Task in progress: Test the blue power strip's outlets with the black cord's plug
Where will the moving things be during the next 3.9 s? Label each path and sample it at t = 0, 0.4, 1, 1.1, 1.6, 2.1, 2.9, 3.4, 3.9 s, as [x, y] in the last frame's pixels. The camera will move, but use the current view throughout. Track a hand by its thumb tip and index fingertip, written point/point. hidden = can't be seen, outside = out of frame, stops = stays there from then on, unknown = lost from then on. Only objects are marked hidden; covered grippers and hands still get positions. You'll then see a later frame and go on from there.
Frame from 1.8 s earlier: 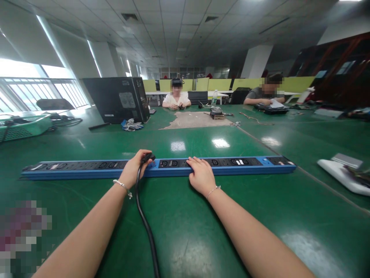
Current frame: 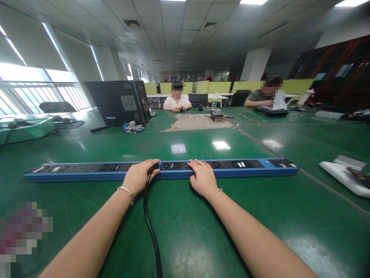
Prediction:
black power cord with plug: [154, 167] [154, 167] [125, 157] [118, 160] [121, 165] [121, 167] [118, 164] [151, 163] [153, 166]
left hand: [159, 170]/[160, 162] [158, 168]/[159, 161] [130, 158]/[130, 151] [125, 161]/[126, 154] [125, 167]/[127, 160] [126, 168]/[128, 162] [120, 164]/[121, 158] [155, 165]/[156, 158] [157, 168]/[159, 161]

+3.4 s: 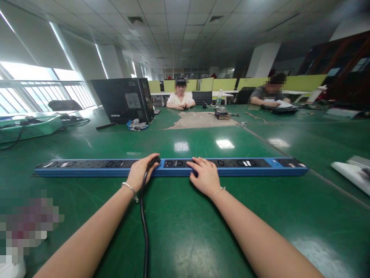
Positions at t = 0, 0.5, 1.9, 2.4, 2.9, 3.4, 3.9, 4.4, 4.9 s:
black power cord with plug: [155, 161] [157, 163] [188, 161] [190, 164] [189, 166] [189, 165] [224, 152] [237, 159] [236, 159]
left hand: [159, 163]/[160, 155] [161, 165]/[163, 158] [188, 162]/[191, 154] [187, 165]/[193, 158] [189, 172]/[190, 155] [186, 171]/[187, 157] [193, 173]/[188, 160] stops
right hand: [193, 172]/[187, 164] [193, 172]/[188, 163] [200, 170]/[195, 159] [199, 171]/[194, 159] [192, 169]/[187, 157] [192, 166]/[185, 157] [222, 154]/[220, 146] [234, 161]/[231, 154] [234, 161]/[231, 154]

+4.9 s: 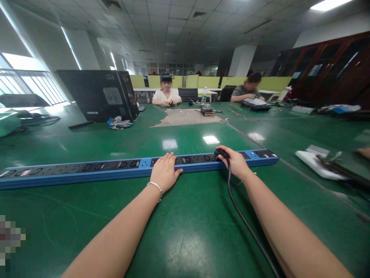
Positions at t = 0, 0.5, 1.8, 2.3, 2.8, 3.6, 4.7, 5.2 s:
black power cord with plug: [221, 153] [221, 152] [218, 156] [249, 152] [250, 152] [249, 154] [257, 150] [255, 152]
right hand: [219, 156]/[216, 149] [219, 155]/[216, 149] [220, 154]/[216, 148] [249, 151]/[246, 147] [249, 151]/[245, 148] [245, 154]/[241, 150] [257, 150]/[255, 146] [254, 153]/[250, 149]

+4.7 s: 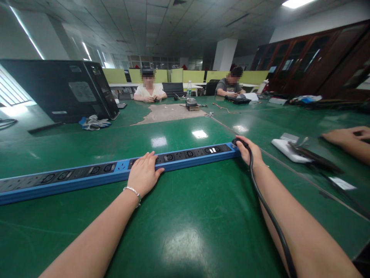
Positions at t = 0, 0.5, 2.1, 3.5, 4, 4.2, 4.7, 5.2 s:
black power cord with plug: [238, 141] [236, 143] hidden [229, 145] [214, 144] [204, 147] [203, 149] [202, 150]

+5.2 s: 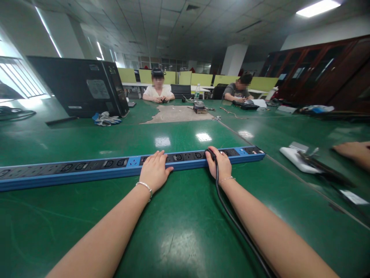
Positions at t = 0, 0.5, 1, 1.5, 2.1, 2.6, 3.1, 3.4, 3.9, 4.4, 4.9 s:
black power cord with plug: [210, 153] [210, 153] [200, 150] [173, 153] [168, 156] [170, 160] [169, 159] [164, 150] [128, 156] [131, 161] [131, 161]
left hand: [171, 167]/[167, 156] [171, 167]/[167, 156] [171, 167]/[166, 155] [169, 164]/[165, 153] [165, 159]/[168, 148] [167, 160]/[172, 151] [168, 160]/[172, 153] [165, 151]/[163, 143] [131, 159]/[132, 152] [136, 163]/[134, 156] [137, 162]/[135, 155]
right hand: [207, 153]/[208, 148] [206, 154]/[208, 149] [200, 148]/[200, 145] [170, 151]/[171, 152] [166, 157]/[168, 149] [174, 169]/[171, 152] [174, 166]/[171, 153] [174, 167]/[171, 152] [174, 168]/[168, 156] stops

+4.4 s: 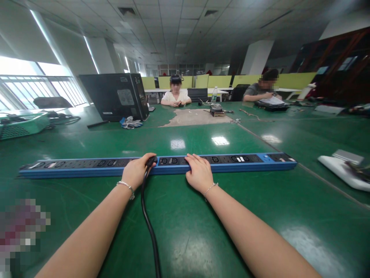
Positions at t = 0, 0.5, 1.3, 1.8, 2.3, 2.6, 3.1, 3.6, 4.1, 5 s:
black power cord with plug: [151, 161] [152, 161] [118, 160] [118, 161] [120, 154] [150, 158] [150, 157] [150, 158] stops
left hand: [155, 162]/[154, 156] [156, 162]/[155, 156] [121, 162]/[122, 155] [122, 163]/[122, 156] [124, 155]/[123, 148] [153, 159]/[154, 152] [152, 159]/[152, 152] [153, 159]/[155, 153] [154, 162]/[156, 156] [154, 163]/[156, 156]

